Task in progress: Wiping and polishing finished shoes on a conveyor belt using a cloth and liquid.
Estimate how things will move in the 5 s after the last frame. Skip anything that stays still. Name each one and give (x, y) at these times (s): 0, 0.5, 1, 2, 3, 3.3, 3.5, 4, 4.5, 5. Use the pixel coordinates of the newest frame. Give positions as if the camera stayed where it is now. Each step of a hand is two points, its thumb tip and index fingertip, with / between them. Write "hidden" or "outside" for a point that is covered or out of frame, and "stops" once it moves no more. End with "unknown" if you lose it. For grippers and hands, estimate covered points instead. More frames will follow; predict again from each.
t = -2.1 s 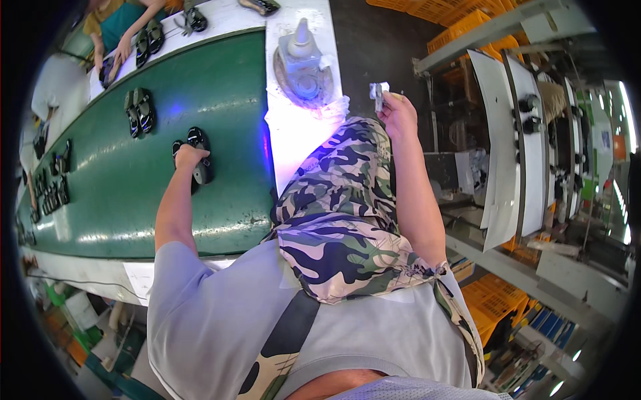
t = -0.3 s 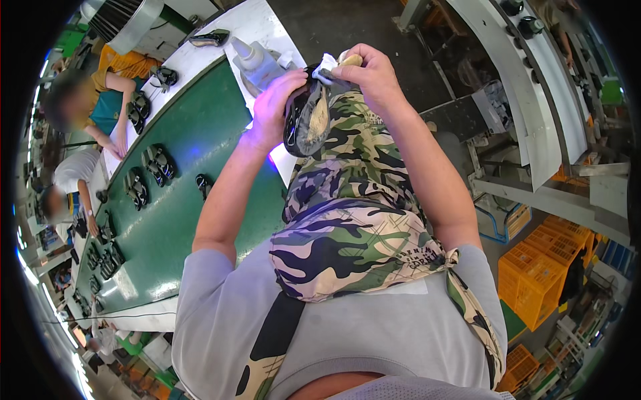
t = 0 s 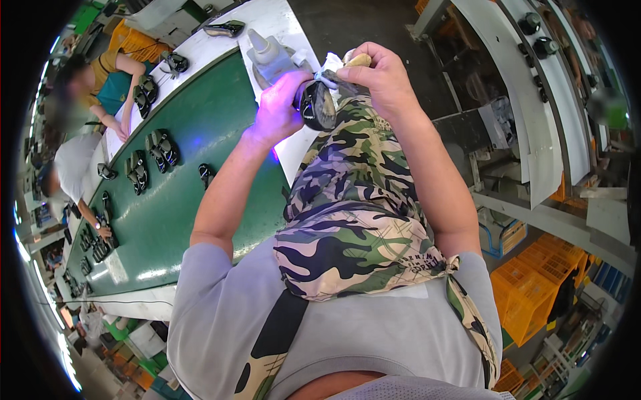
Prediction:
glossy black strap shoe: (317, 103) (298, 109) (285, 110) (304, 82) (528, 8) (571, 70) (579, 78) (585, 78) stops
small applicator tool with white cloth: (335, 69) (306, 45) (290, 72) (367, 76) (431, 116) (432, 114) (427, 109) (429, 107) (446, 99) (444, 95)
left hand: (316, 103)/(311, 76) (298, 144)/(300, 102) (275, 120)/(291, 99) (288, 76)/(306, 65) (557, 32)/(550, 16) (588, 89)/(584, 71) (578, 87)/(572, 60) (155, 89)/(147, 62) unknown
right hand: (341, 72)/(350, 64) (310, 51)/(321, 43) (297, 74)/(306, 65) (371, 81)/(381, 78) (434, 115)/(436, 118) (435, 115)/(437, 116) (430, 109)/(432, 110) (434, 106)/(434, 105) (451, 98)/(451, 98) (449, 95)/(449, 95)

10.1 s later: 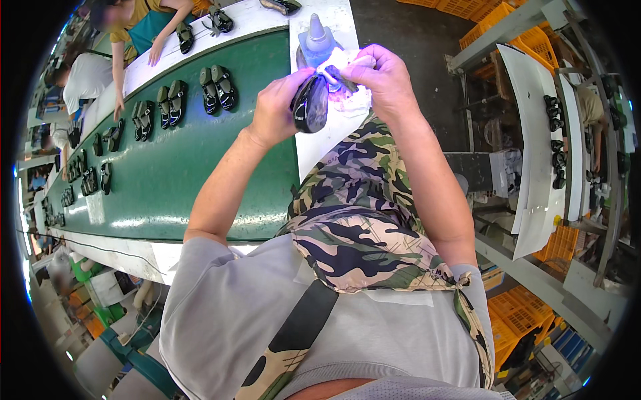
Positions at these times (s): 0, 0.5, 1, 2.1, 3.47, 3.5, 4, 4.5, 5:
glossy black strap shoe: (311, 103) (320, 113) (315, 123) (341, 79) hidden hidden hidden hidden hidden
small applicator tool with white cloth: (339, 70) (343, 57) (342, 65) (396, 91) (445, 141) (445, 142) (450, 143) (459, 132) (444, 114)
left hand: (313, 102)/(312, 71) (310, 145)/(312, 123) (311, 134)/(326, 117) (328, 70)/(340, 61) unknown
right hand: (345, 70)/(351, 62) (353, 56)/(362, 51) (348, 70)/(359, 65) (397, 97)/(409, 97) (448, 141)/(449, 145) (448, 142)/(449, 146) (453, 145)/(454, 146) (466, 133)/(465, 132) (449, 113)/(451, 113)

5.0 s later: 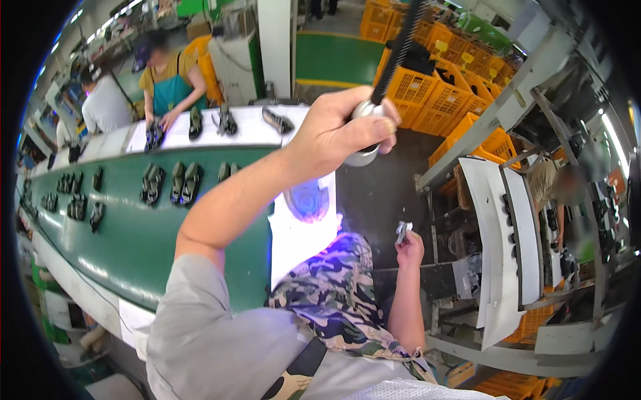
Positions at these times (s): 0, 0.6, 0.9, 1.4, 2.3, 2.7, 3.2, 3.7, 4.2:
glossy black strap shoe: (235, 170) (235, 170) (247, 182) (224, 205) (243, 200) (247, 202) (300, 226) (305, 226) (309, 223)
glossy black strap shoe: (223, 173) (223, 173) (223, 173) (211, 221) (217, 217) stops
small applicator tool with white cloth: (404, 232) (414, 241) (422, 252) (399, 221) (399, 237) (379, 228) (336, 191) (328, 203) (332, 194)
black and silver gooseneck UV lamp: (363, 135) (385, 131) stops
left hand: (388, 123)/(395, 121) (245, 183)/(230, 174) (254, 178)/(238, 170) (211, 226)/(215, 222) (252, 199)/(233, 200) (247, 208)/(248, 202) (300, 214)/(301, 202) (305, 218)/(307, 202) (298, 244)/(305, 214)
right hand: (409, 230)/(410, 230) (421, 240)/(420, 239) (428, 251)/(428, 249) (405, 219)/(404, 218) (406, 235)/(405, 235) (382, 226)/(387, 226) (340, 194)/(347, 190) (329, 203)/(337, 202) (334, 197)/(339, 190)

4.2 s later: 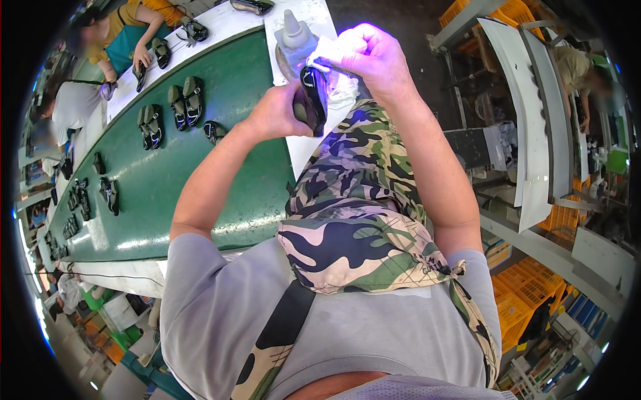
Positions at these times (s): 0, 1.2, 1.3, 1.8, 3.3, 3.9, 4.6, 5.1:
glossy black strap shoe: (311, 100) (316, 98) (317, 97) (347, 82) (566, 82) (559, 85) (548, 88) (548, 88)
glossy black strap shoe: (215, 132) (215, 132) (215, 132) (215, 132) (215, 132) (227, 132) (241, 133) (256, 168)
small applicator tool with white cloth: (330, 54) (352, 94) (354, 95) (395, 94) (446, 120) (440, 119) (404, 97) (326, 71)
left hand: (307, 130)/(305, 92) (305, 91)/(316, 81) (307, 91)/(317, 80) (332, 84)/(336, 62) (562, 93)/(567, 69) (512, 108)/(520, 93) (254, 133)/(230, 138) (247, 179)/(244, 168)
right hand: (334, 58)/(340, 48) (359, 100)/(373, 92) (363, 100)/(376, 93) (398, 96)/(407, 95) (448, 121)/(449, 125) (442, 120)/(444, 123) (408, 98)/(412, 94) (328, 71)/(331, 68)

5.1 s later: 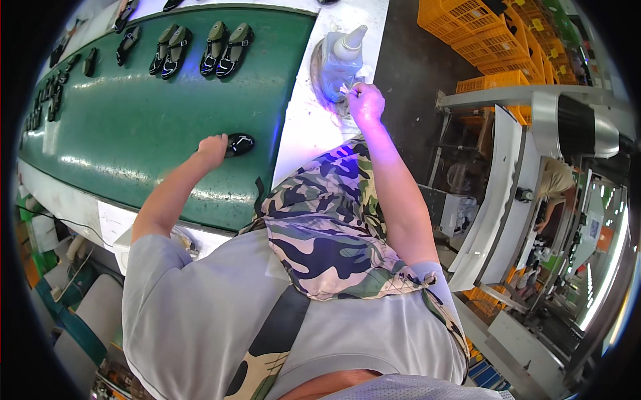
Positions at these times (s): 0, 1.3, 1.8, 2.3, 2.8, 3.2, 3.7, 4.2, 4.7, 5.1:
glossy black strap shoe: (232, 146) (302, 112) (325, 125) (358, 109) (342, 135) (343, 146) (356, 122) (365, 112) (412, 112) (498, 142)
small applicator tool with white cloth: (350, 91) (367, 84) (372, 94) (411, 101) (406, 92) (402, 110) (389, 144) (418, 163) (443, 167) (457, 188)
left hand: (220, 154)/(223, 141) (312, 105)/(319, 81) (336, 120)/(355, 97) (350, 126)/(370, 100) (327, 169)/(348, 138) (342, 167)/(361, 146) (364, 125)/(374, 118) (374, 106)/(386, 104) (419, 123)/(427, 108) (496, 168)/(510, 145)
right hand: (352, 92)/(356, 91) (375, 83)/(381, 81) (380, 95)/(387, 90) (417, 111)/(427, 111) (411, 101)/(419, 100) (404, 115)/(415, 116) (393, 149)/(402, 145) (419, 171)/(429, 173) (441, 169)/(445, 171) (456, 194)/(455, 194)

